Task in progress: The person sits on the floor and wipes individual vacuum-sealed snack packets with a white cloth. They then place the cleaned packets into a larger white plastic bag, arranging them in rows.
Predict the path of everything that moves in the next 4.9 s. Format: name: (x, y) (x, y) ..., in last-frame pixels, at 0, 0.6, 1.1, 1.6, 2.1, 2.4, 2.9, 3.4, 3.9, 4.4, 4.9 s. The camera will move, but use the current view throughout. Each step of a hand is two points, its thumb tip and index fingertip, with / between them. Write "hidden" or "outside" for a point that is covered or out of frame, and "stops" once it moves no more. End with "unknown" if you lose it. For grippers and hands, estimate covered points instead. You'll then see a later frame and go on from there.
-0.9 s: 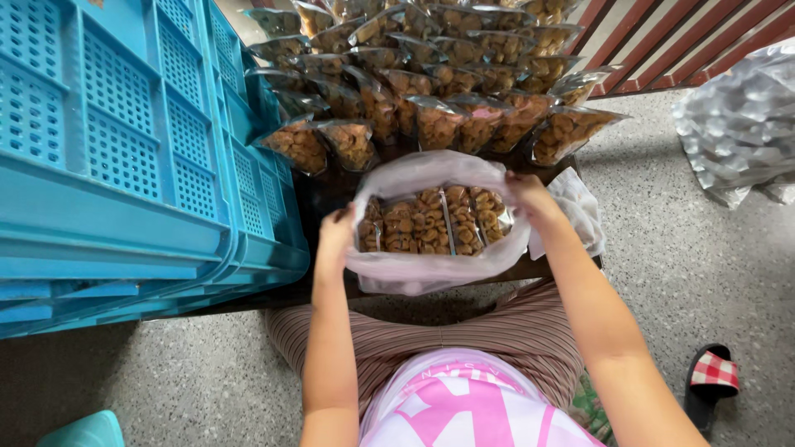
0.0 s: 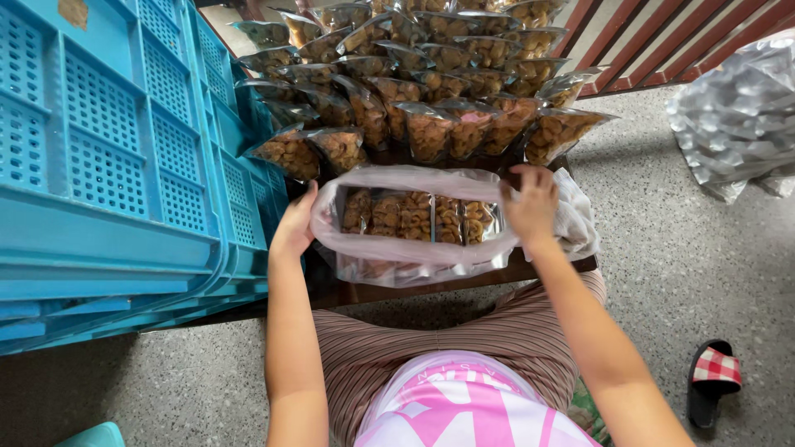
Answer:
white plastic bag of snack packets: (416, 225) (435, 218) (427, 216) (429, 221) (434, 226) (437, 226) (435, 225) (425, 227) stops
left hand: (311, 185)/(323, 199) (337, 215)/(331, 218) (345, 220)/(344, 218) (354, 209)/(356, 204) (363, 188)/(367, 180) (342, 220)/(346, 206) (337, 210)/(337, 203) (347, 209)/(354, 209) (310, 197)/(317, 196) (339, 196)/(343, 203) (313, 180)/(318, 190)
right hand: (498, 182)/(508, 179) (371, 249)/(364, 201) (362, 247)/(349, 207) (370, 262)/(345, 233) (377, 257)/(363, 230) (379, 254)/(362, 229) (379, 253)/(361, 222) (512, 180)/(511, 187) (528, 184)/(520, 190) (522, 175)/(518, 191) (530, 181)/(524, 191)

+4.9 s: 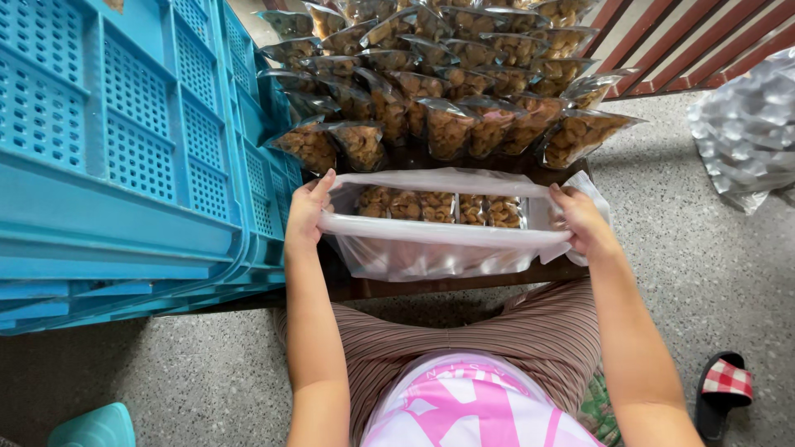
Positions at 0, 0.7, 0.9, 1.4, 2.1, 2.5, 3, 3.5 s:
left hand: (331, 175)/(335, 186) (497, 229)/(511, 211) (496, 254)/(512, 235) (501, 264)/(517, 239) (366, 210)/(355, 205) (340, 193)/(344, 208) (335, 186)/(341, 200) (343, 197)/(336, 187)
right hand: (551, 183)/(544, 193) (527, 247)/(531, 240) (533, 230)/(533, 222) (524, 192)/(527, 191) (528, 212)/(537, 207) (538, 198)/(531, 205) (551, 183)/(548, 186) (555, 175)/(547, 181)

